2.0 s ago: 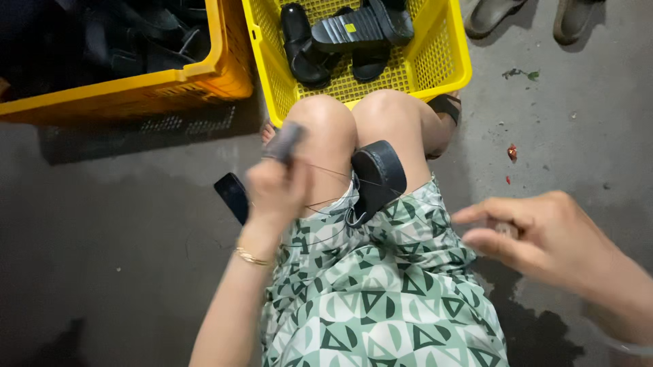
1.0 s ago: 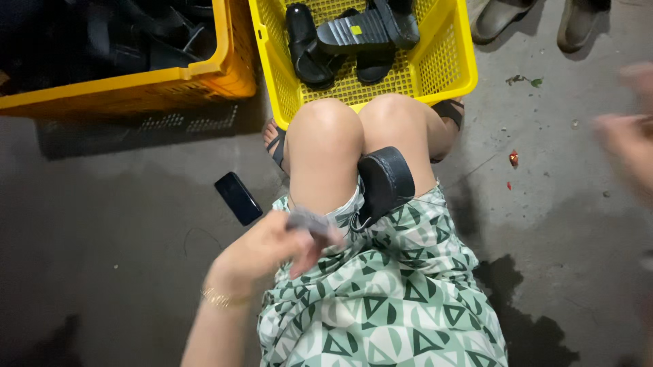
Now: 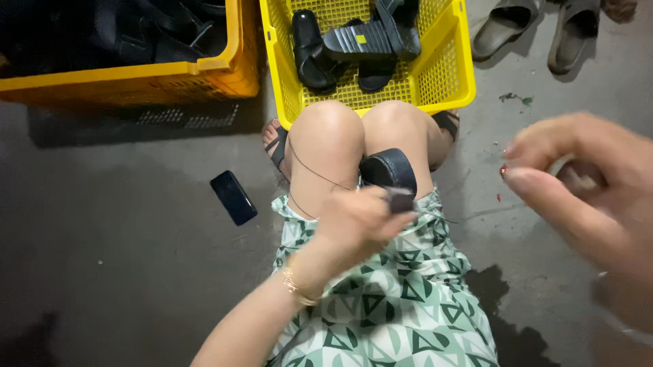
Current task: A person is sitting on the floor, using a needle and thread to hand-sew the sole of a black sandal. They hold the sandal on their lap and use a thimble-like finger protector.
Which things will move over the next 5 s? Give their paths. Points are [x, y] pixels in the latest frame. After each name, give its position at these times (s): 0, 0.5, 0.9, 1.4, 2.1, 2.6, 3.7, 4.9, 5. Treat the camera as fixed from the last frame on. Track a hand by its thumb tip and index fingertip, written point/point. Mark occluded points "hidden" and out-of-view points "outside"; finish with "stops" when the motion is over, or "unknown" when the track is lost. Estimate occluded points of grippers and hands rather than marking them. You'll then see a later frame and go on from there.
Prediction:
black sandal with stitched sole: [389, 173] [389, 173] [385, 180] [389, 178] [393, 175] [383, 180] [397, 184] [390, 177] [390, 177]
wooden-handled sewing awl: [580, 178] [456, 202] [453, 198] [461, 197] [457, 192] [446, 197] hidden hidden hidden
thin black thread: [322, 177] [319, 187] [294, 179] [294, 179] [294, 179] [289, 182] [301, 185] [485, 147] [428, 181]
left hand: [416, 221]/[386, 217] [210, 204]/[191, 227] [404, 228]/[371, 146] [404, 216]/[386, 150] [410, 210]/[390, 148] [353, 204]/[338, 227] [391, 189]/[403, 165] [342, 242]/[362, 244] [324, 178]/[319, 206]
right hand: [514, 174]/[519, 178] [455, 223]/[418, 190] [456, 219]/[417, 189] [489, 221]/[424, 191] [482, 215]/[425, 188] [435, 213]/[417, 180] [569, 254]/[499, 206] [591, 131]/[588, 107] [460, 192]/[446, 153]

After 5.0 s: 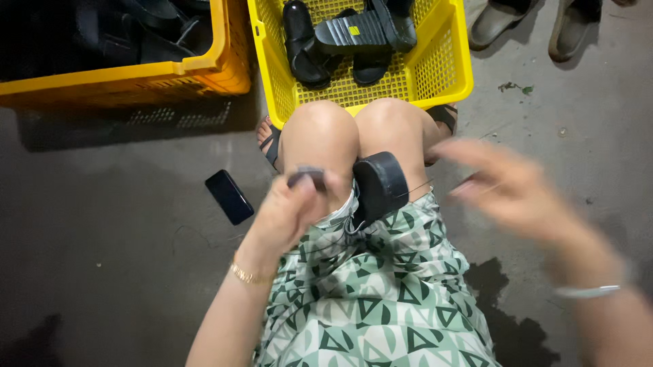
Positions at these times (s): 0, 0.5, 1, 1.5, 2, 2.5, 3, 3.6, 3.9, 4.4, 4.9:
black sandal with stitched sole: [381, 188] [381, 188] [384, 190] [376, 194] [376, 194] [382, 196] [387, 195] [386, 197] [374, 200] [380, 195] [378, 194]
wooden-handled sewing awl: hidden [454, 232] [435, 190] [440, 211] [445, 233] [449, 230] [460, 225] [435, 222] [436, 228] [429, 231] [427, 230]
thin black thread: [421, 187] [313, 182] [284, 190] [299, 227] [298, 215] [283, 218] [283, 218] [283, 218] [281, 215] [289, 218] [291, 212]
left hand: [311, 190]/[308, 216] [229, 126]/[256, 147] [383, 227]/[369, 171] [399, 281]/[417, 264] [117, 232]/[93, 252] [393, 232]/[367, 182] [400, 229]/[379, 174] [397, 234]/[384, 178] [359, 248]/[334, 258] [375, 272]/[368, 262] [348, 242]/[320, 244]
right hand: [455, 196]/[440, 157] [459, 192]/[455, 218] [403, 195]/[400, 181] [399, 304]/[403, 318] [453, 251]/[412, 226] [445, 251]/[407, 223] [450, 247]/[416, 217] [427, 236]/[415, 225] [423, 234]/[433, 234] [426, 238]/[405, 210] [420, 241]/[403, 209]

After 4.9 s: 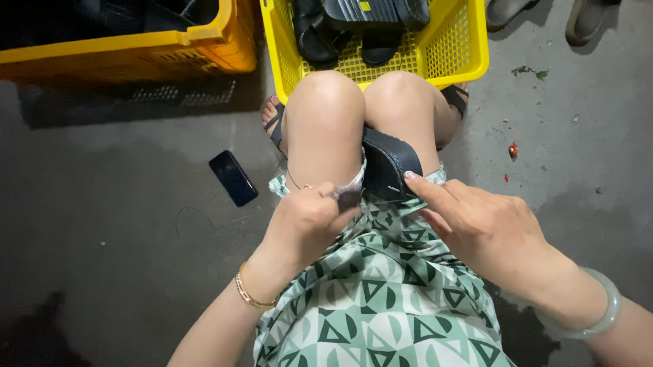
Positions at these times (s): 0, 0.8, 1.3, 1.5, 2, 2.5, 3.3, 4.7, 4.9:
black sandal with stitched sole: [391, 164] [396, 167] [391, 169] [388, 168] [388, 168] [388, 168] [388, 168] [383, 166] [378, 173]
wooden-handled sewing awl: [439, 204] [462, 222] [525, 272] [520, 245] hidden hidden [511, 189] [465, 185] [443, 198]
thin black thread: [298, 187] [298, 191] [298, 190] [322, 165] [321, 161] [303, 194] [316, 154] [300, 152] [300, 152]
left hand: [357, 216]/[328, 218] [393, 228]/[392, 171] [375, 194]/[392, 168] [264, 143]/[253, 174] [425, 286]/[416, 280] [324, 235]/[344, 247] [418, 222]/[392, 127] [408, 207]/[395, 148] [401, 212]/[386, 156]
right hand: [431, 216]/[415, 181] [475, 236]/[423, 194] [544, 291]/[495, 220] [495, 262]/[486, 256] [433, 250]/[393, 234] [618, 120]/[610, 107] [460, 183]/[476, 200] [444, 206]/[419, 187] [425, 211]/[409, 193]

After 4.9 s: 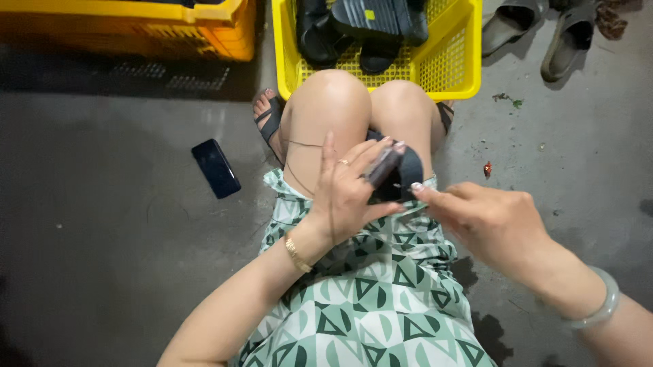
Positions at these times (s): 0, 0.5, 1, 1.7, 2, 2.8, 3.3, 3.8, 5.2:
black sandal with stitched sole: [398, 171] [450, 176] [450, 176] [403, 166] [407, 171] [397, 169] stops
wooden-handled sewing awl: [449, 202] [529, 228] [529, 228] [447, 209] [461, 211] [517, 218] [463, 259] hidden [459, 213]
thin black thread: [309, 146] [297, 204] [320, 184] [320, 196] [315, 182] [346, 154] [352, 157] [358, 204] [317, 195]
left hand: [404, 213]/[396, 158] [171, 210]/[144, 225] [393, 218]/[376, 204] [394, 206]/[395, 197] [404, 208]/[400, 165] [326, 146]/[299, 128] [439, 251]/[445, 239] [333, 227]/[343, 239] [183, 176]/[152, 184]
right hand: [431, 213]/[420, 194] [330, 366]/[317, 323] unknown

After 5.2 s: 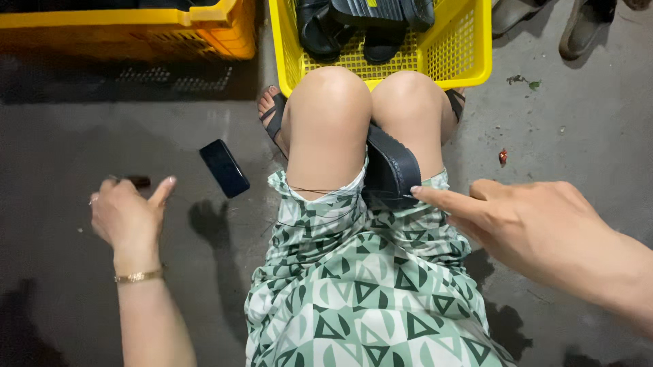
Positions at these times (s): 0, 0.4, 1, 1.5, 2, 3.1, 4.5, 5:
wooden-handled sewing awl: [459, 211] [457, 204] [448, 187] [448, 199] [456, 216] hidden [551, 213] [403, 149]
thin black thread: [318, 192] [292, 183] [292, 183] [305, 184] [307, 180] [338, 149] [332, 136] [284, 211]
left hand: [181, 180]/[152, 189] [402, 220]/[360, 179] [413, 208]/[380, 167] [387, 245]/[391, 235] [403, 220]/[405, 167] [433, 267]/[428, 253] [431, 223]/[443, 186] [26, 246]/[39, 258]
right hand: [468, 226]/[425, 193] [463, 227]/[425, 193] [463, 207]/[439, 191] [449, 212]/[421, 183] [494, 228]/[420, 188] [433, 229]/[400, 217] [512, 201]/[502, 229] [372, 166]/[388, 142]

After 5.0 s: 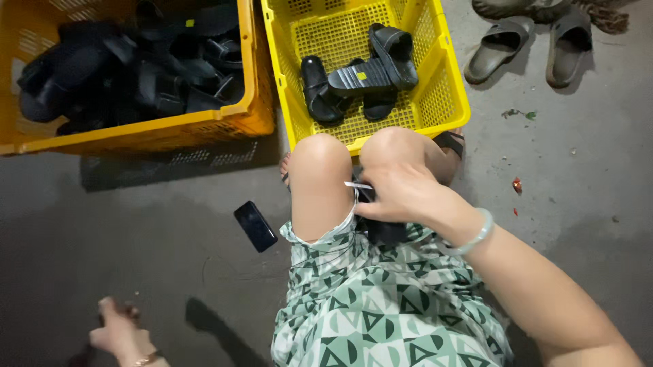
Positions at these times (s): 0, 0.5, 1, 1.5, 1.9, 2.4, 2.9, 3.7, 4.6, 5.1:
black sandal with stitched sole: [382, 212] [390, 198] [386, 188] [401, 201] [392, 197] [380, 190] [380, 186] [379, 187] [378, 184] [373, 192]
wooden-handled sewing awl: [383, 191] [395, 180] [408, 168] [426, 189] [415, 189] [461, 237] [459, 238] [456, 237] [444, 230] [442, 236]
thin black thread: [306, 259] [307, 258] [309, 257] [291, 257] [278, 257] [316, 186] [316, 186] [316, 186] [316, 186] [320, 212]
left hand: [105, 299]/[113, 309] [369, 269]/[353, 241] [182, 295]/[164, 304] [403, 279]/[380, 280] [211, 275]/[193, 286] [403, 259]/[367, 238] [405, 237]/[384, 192] [406, 241]/[387, 195] [407, 242]/[393, 197] [386, 277]/[386, 268]
right hand: [358, 207]/[371, 186] [399, 202]/[392, 177] [395, 186]/[384, 168] [410, 206]/[398, 183] [398, 206]/[395, 183] [466, 257]/[439, 223] [465, 256]/[429, 234] [460, 257]/[428, 231] [436, 246]/[422, 228] [432, 244]/[434, 237]

